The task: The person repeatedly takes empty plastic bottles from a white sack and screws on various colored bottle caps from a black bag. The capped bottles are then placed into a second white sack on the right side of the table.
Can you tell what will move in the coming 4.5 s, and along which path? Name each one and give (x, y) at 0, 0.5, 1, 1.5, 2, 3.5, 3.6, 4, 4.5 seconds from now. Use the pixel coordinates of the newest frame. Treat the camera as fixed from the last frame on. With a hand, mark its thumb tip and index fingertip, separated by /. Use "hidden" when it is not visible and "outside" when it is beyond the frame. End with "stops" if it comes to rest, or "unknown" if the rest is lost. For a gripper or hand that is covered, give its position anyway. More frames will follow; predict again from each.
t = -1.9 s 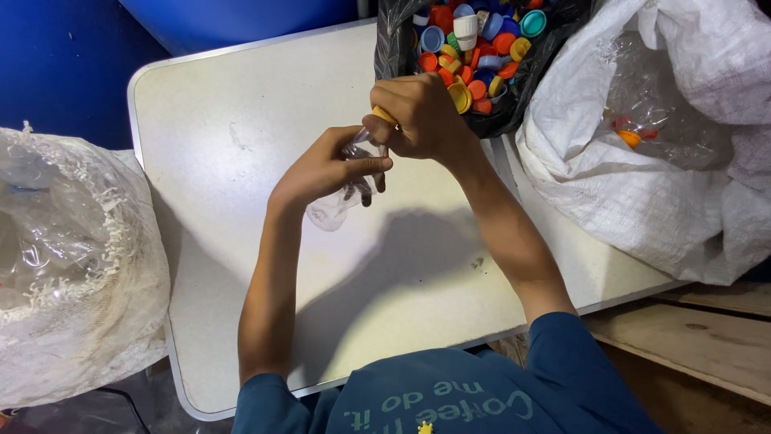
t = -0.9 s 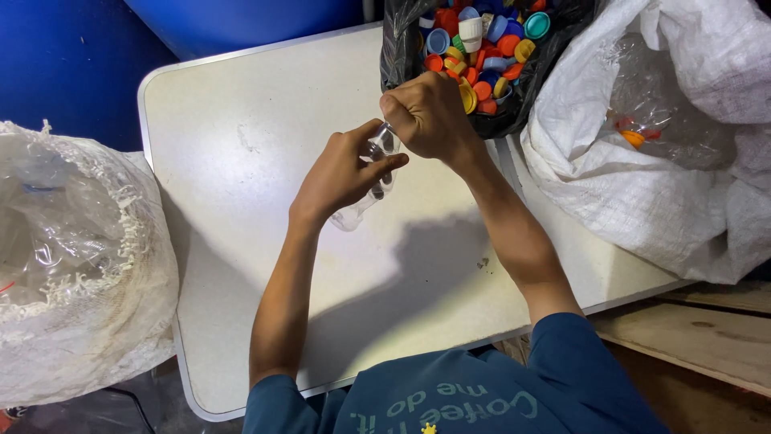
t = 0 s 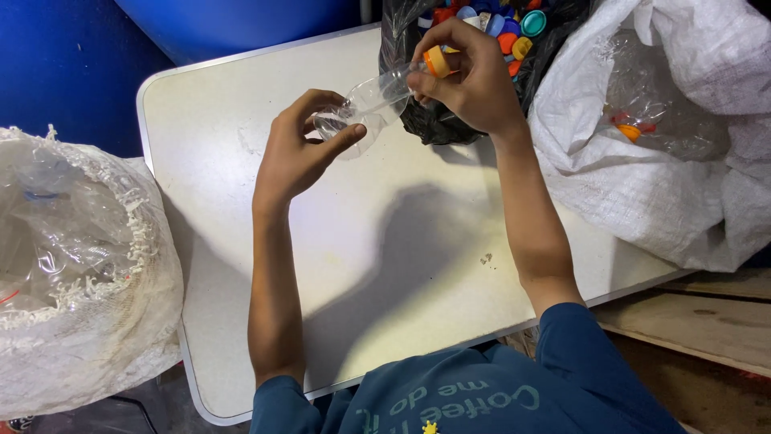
small clear plastic bottle: (373, 102) (485, 123) (702, 114) (655, 109) hidden hidden hidden hidden hidden
orange bottle cap: (438, 61) (555, 103) (755, 141) hidden hidden hidden hidden hidden hidden
left hand: (369, 132)/(343, 107) (473, 159)/(459, 122) (622, 167)/(653, 123) (623, 134)/(662, 77) (445, 179)/(464, 158) outside (27, 361)/outside (42, 342)/outside outside
right hand: (408, 82)/(421, 60) (512, 132)/(521, 101) (727, 135)/(752, 115) (653, 124)/(654, 103) (591, 99)/(615, 53) outside unknown

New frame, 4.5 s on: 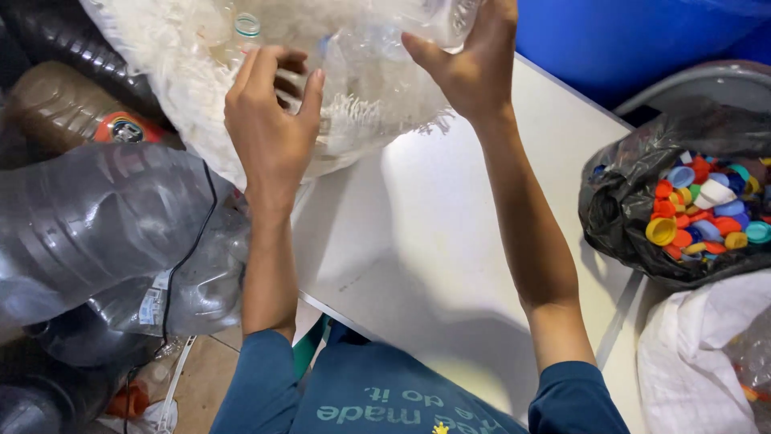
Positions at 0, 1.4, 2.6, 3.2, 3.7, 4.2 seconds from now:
tall clear plastic bottle: hidden (626, 208) (589, 236) (602, 222) (592, 221) (578, 212)
white bottle cap: (717, 193) (709, 211) (628, 214) (617, 215) (615, 214) (611, 200)
left hand: (322, 78)/(298, 54) (670, 198)/(655, 182) (658, 241)/(646, 215) (648, 245)/(653, 206) (633, 245)/(624, 208) (628, 228)/(609, 202)

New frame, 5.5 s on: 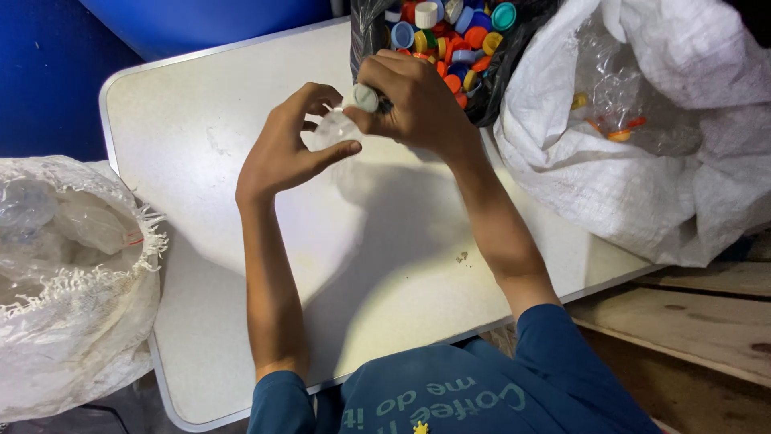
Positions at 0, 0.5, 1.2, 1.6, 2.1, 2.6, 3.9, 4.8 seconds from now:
tall clear plastic bottle: (341, 135) (351, 122) (353, 115) (355, 119) (351, 119) (359, 93) (358, 96) (380, 61)
white bottle cap: (366, 98) (374, 116) (383, 99) (381, 89) (382, 108) (390, 61) (391, 45) (464, 15)
left hand: (362, 145)/(334, 111) (368, 121)/(372, 93) (362, 100)/(359, 95) (366, 96)/(354, 101) (381, 172)/(370, 82) (387, 107)/(334, 65) (395, 144)/(343, 57) (355, 95)/(330, 60)
right hand: (343, 105)/(377, 90) (345, 120)/(396, 103) (355, 95)/(406, 97) (356, 79)/(400, 95) (356, 111)/(397, 98) (381, 41)/(413, 72) (379, 67)/(394, 62) (427, 47)/outside

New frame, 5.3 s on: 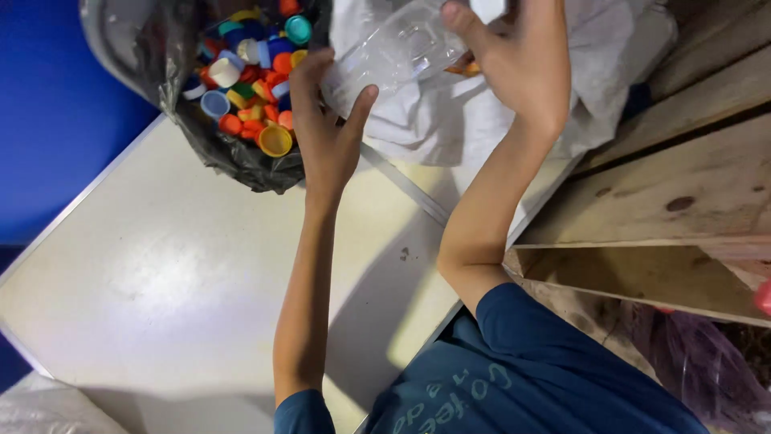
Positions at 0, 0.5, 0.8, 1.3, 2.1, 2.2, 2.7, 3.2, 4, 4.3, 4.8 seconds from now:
tall clear plastic bottle: (398, 51) (460, 25) (446, 40) (378, 98) stops
white bottle cap: (487, 6) hidden hidden hidden hidden hidden hidden hidden (439, 92) stops
crumpled clear bottle with blue neck: hidden hidden hidden hidden outside outside outside (50, 344) (172, 226) (172, 234) (170, 241)
light blue bottle cap: (281, 89) (281, 89) (281, 89) (281, 89) (281, 89) (281, 89) (281, 89) (281, 89) (284, 92) (266, 76) (227, 123)
left hand: (376, 90)/(333, 52) (432, 57)/outside (401, 70)/(408, 16) (96, 300)/(53, 285) outside outside outside (64, 320)/(28, 309) (200, 205)/(160, 206) (200, 218)/(156, 197) (210, 211)/(172, 210)
right hand: (448, 7)/outside (468, 19)/outside (448, 36)/(457, 11) (205, 190)/(163, 152) outside outside outside (148, 343)/(147, 307) (258, 115)/(242, 97) (225, 102)/(210, 90) (189, 174)/(180, 151)

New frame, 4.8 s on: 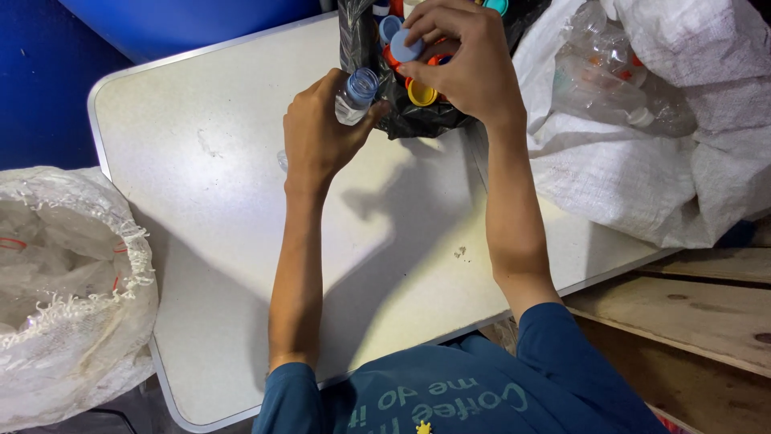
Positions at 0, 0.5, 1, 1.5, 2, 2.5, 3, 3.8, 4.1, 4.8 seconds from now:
crumpled clear bottle with blue neck: (340, 113) (328, 130) (309, 145) (311, 138) (302, 153) (298, 155) (308, 159) (320, 154) stops
light blue bottle cap: (407, 46) (362, 95) (367, 107) (359, 104) (362, 122) (363, 121) (362, 135) (371, 110) stops
left hand: (389, 107)/(358, 88) (372, 125)/(353, 103) (360, 137)/(343, 116) (364, 130)/(341, 115) (357, 156)/(343, 136) (356, 161)/(343, 145) (363, 172)/(347, 150) (378, 150)/(359, 127) stops
right hand: (400, 65)/(411, 40) (368, 117)/(349, 75) (354, 117)/(376, 101) (343, 123)/(351, 89) (335, 119)/(354, 112) (337, 110)/(356, 111) (332, 137)/(354, 127) (347, 103)/(365, 106) (342, 107)/(365, 107) (336, 112)/(364, 100)

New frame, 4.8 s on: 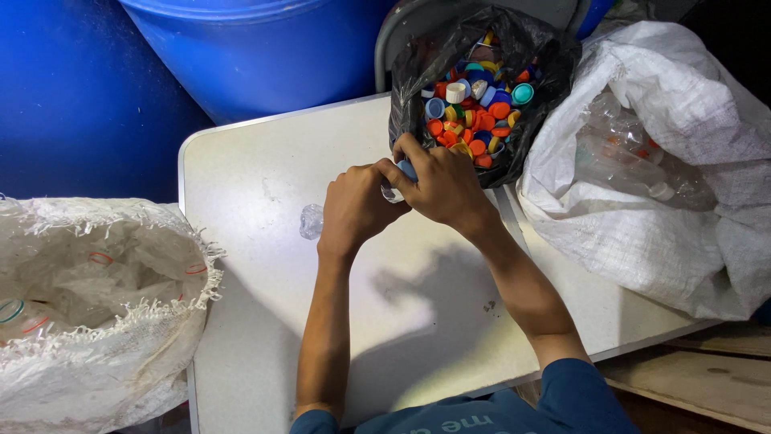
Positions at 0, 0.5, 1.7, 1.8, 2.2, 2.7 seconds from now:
crumpled clear bottle with blue neck: (358, 199) (358, 197) (375, 152) (377, 149) (384, 138) (438, 119)
light blue bottle cap: (406, 170) (400, 172) (423, 134) (427, 129) (435, 112) (503, 106)
left hand: (408, 202)/(396, 182) (408, 209)/(393, 179) (383, 176)/(368, 131) (383, 174)/(364, 133) (386, 166)/(363, 141) (433, 160)/(413, 123)
right hand: (379, 166)/(402, 159) (379, 171)/(395, 161) (397, 134)/(416, 124) (402, 127)/(420, 120) (416, 115)/(429, 103) (452, 124)/(472, 87)

